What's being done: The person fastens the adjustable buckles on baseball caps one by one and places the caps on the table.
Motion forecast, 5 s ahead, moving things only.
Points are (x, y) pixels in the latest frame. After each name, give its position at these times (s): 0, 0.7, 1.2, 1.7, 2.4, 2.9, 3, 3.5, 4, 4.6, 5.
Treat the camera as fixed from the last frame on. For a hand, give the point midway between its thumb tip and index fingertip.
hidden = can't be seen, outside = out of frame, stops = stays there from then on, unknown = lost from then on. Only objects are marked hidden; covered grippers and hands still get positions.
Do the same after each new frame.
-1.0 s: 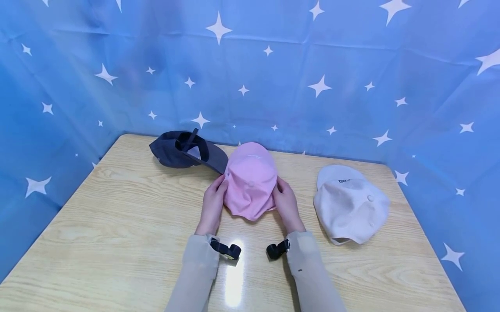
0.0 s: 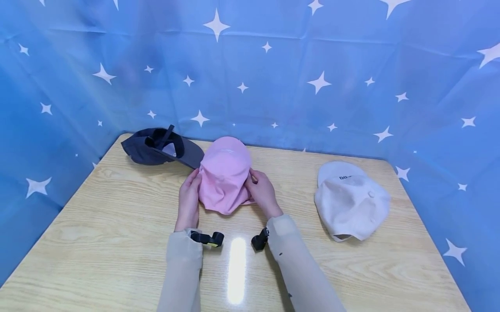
dark navy baseball cap: (160, 147) (158, 146) (154, 145) (144, 147) (143, 150) (162, 140) (165, 137) (182, 130) (196, 140) (233, 132) (250, 147)
left hand: (205, 171) (201, 164) (194, 163) (168, 169) (153, 175) (163, 176) (164, 175) (179, 165) (213, 172) (250, 175) (266, 184)
right hand: (253, 171) (251, 176) (256, 186) (257, 191) (267, 195) (268, 194) (268, 194) (270, 193) (278, 186) (282, 184) (288, 182)

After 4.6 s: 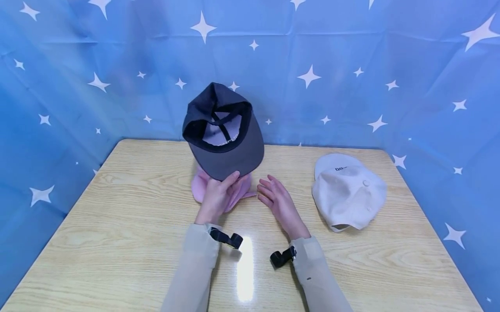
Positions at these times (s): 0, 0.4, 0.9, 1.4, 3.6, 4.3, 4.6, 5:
dark navy baseball cap: (223, 131) (241, 145) (268, 156) (266, 156) (266, 175) stops
left hand: (243, 172) (260, 180) (275, 187) (271, 188) unknown
right hand: (277, 179) (282, 177) (301, 174) (295, 177) (298, 180) (301, 179) (309, 175) (312, 176)

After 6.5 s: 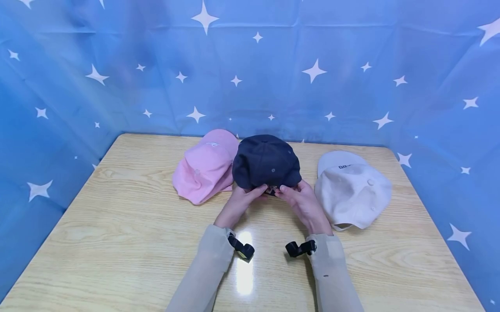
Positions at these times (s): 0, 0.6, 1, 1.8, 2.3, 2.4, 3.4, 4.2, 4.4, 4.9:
dark navy baseball cap: (266, 162) (267, 163) (268, 164) (262, 160) (260, 158) stops
left hand: (272, 181) (282, 195) (285, 202) (273, 187) (268, 184) (267, 184) (278, 188) (273, 185) stops

